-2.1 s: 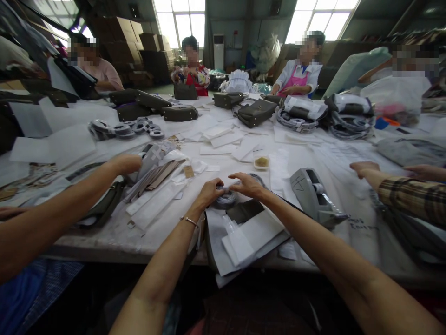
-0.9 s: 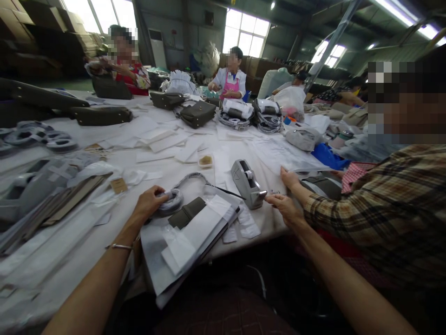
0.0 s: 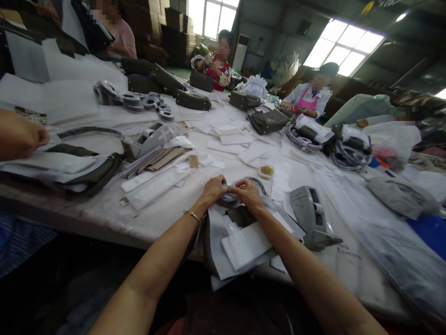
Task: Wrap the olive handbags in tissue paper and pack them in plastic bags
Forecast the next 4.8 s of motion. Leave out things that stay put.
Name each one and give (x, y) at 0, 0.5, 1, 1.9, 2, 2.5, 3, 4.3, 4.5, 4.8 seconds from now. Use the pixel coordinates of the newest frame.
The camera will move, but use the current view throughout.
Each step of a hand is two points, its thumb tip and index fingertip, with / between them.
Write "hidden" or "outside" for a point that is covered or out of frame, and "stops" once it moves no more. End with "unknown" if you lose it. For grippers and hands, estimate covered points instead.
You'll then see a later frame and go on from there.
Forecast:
olive handbag wrapped in tissue: (241, 240) (241, 240) (241, 240) (241, 240) (241, 240) (241, 240) (247, 242) (296, 183) (327, 156) (315, 167)
coiled wrapped strap: (229, 196) (230, 197) (228, 197) (229, 198) (229, 198) (233, 198) (233, 198) (276, 143) (294, 123) (299, 149)
left hand: (227, 189)/(226, 185) (227, 189)/(226, 185) (227, 189)/(226, 184) (227, 190)/(227, 186) (227, 190)/(227, 186) (226, 196)/(226, 184) (220, 222)/(221, 207) (257, 144)/(247, 139) (270, 138)/(261, 135) (238, 180)/(234, 178)
right hand: (230, 187)/(236, 187) (231, 190)/(233, 190) (231, 187)/(231, 185) (229, 187)/(230, 189) (230, 192)/(228, 188) (247, 194)/(246, 177) (276, 251)/(269, 228) (321, 193)/(312, 192) (339, 170)/(337, 173) (317, 165)/(313, 170)

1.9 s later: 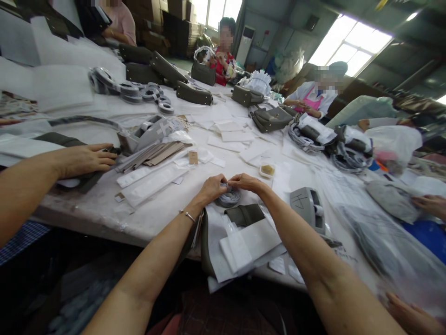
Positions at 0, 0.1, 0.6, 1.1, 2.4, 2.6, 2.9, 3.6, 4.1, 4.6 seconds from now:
olive handbag wrapped in tissue: (240, 237) (240, 237) (240, 237) (246, 243) (301, 186) (333, 158) (318, 169) (307, 170) (300, 172) (300, 172)
coiled wrapped strap: (229, 196) (229, 196) (233, 197) (233, 197) (282, 142) (301, 122) (303, 149) (292, 151) (286, 152) (286, 152)
small tray of rubber bands: (267, 170) (267, 170) (267, 170) (267, 170) (267, 170) (267, 170) (267, 170) (267, 170) (267, 170) (257, 170)
left hand: (227, 188)/(227, 184) (227, 188)/(227, 184) (226, 195)/(226, 182) (219, 221)/(221, 206) (262, 142)/(251, 137) (276, 137)/(266, 133) (239, 178)/(235, 176) (234, 179)/(235, 181) stops
right hand: (229, 185)/(230, 187) (229, 190)/(228, 186) (248, 194)/(248, 176) (276, 254)/(270, 230) (325, 197)/(315, 195) (344, 173)/(342, 176) (320, 166)/(316, 171) unknown

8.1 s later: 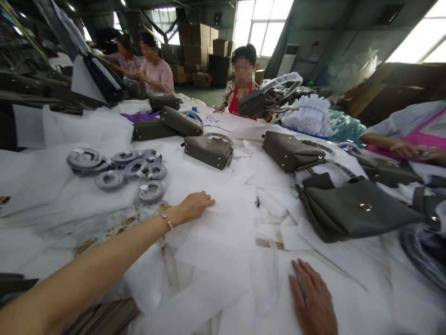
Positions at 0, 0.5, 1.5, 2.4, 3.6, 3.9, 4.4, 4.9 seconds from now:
olive handbag with gold clasp: (256, 102) (256, 102) (241, 196) (279, 244) hidden hidden hidden hidden
right hand: (292, 281)/(295, 262) (291, 281)/(294, 263) (293, 278)/(295, 262) outside/(288, 318) unknown

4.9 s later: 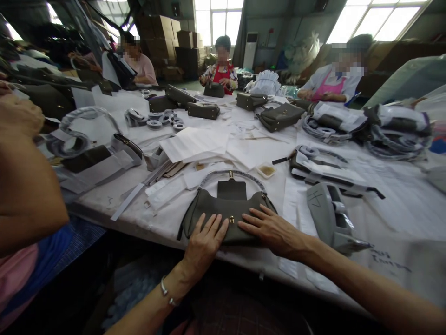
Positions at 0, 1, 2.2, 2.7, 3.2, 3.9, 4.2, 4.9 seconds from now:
olive handbag with gold clasp: (230, 218) (234, 221) (222, 215) (222, 215) (222, 215) (228, 216) (227, 215) (233, 213)
white tissue sheet: (197, 143) (197, 143) (192, 135) (235, 209) (234, 205) (233, 215) stops
left hand: (218, 234)/(228, 221) (235, 258)/(243, 234) (237, 246)/(240, 231) (234, 253)/(240, 235) (229, 245)/(240, 229) (225, 245)/(233, 236) (221, 250)/(228, 242) (229, 234)/(230, 233)
right hand: (260, 234)/(238, 225) (232, 223)/(234, 226) (197, 140)/(200, 141) (232, 243)/(232, 231) (239, 230)/(233, 225) (226, 232)/(221, 220) (226, 230)/(219, 218) (236, 220)/(230, 211)

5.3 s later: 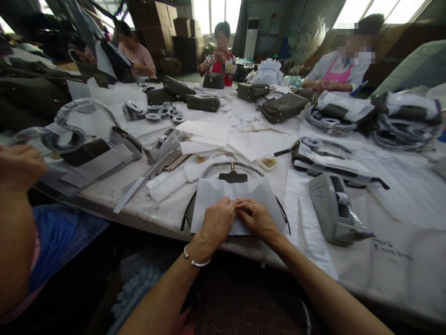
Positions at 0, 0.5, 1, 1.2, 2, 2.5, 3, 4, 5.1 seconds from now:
olive handbag with gold clasp: (235, 203) (235, 203) (235, 203) (235, 203) (235, 203) (235, 210) (235, 209) (235, 212) (232, 210)
white tissue sheet: (236, 204) (236, 205) (236, 204) (237, 203) (238, 207) (236, 213) (235, 214) (237, 216) (225, 211)
left hand: (232, 213)/(233, 212) (231, 212)/(230, 213) (229, 212)/(233, 211) (235, 217)/(232, 212) (233, 209)/(230, 210) (230, 198)/(229, 197) (228, 190)/(224, 193) (214, 190)/(220, 188) (232, 224)/(243, 217)
right hand: (237, 211)/(232, 211) (239, 212)/(234, 214) (235, 213)/(229, 211) (235, 213)/(230, 213) (236, 191)/(234, 192) (234, 192)/(234, 194) (232, 188)/(238, 194) (245, 180)/(241, 192) (232, 196)/(237, 200)

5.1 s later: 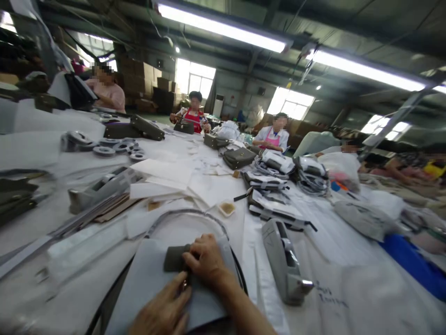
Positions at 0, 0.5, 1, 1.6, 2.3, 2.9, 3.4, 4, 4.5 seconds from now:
olive handbag with gold clasp: (183, 279) (185, 261) (182, 276) (184, 283) (182, 280) (184, 276) stops
right hand: (186, 255)/(192, 261) (185, 258)/(193, 260) (183, 276)/(179, 275) (189, 291)/(180, 293) (193, 272)/(193, 278) (204, 332)/(195, 287) (204, 329)/(196, 287) (212, 317)/(198, 283) (205, 227)/(204, 224)

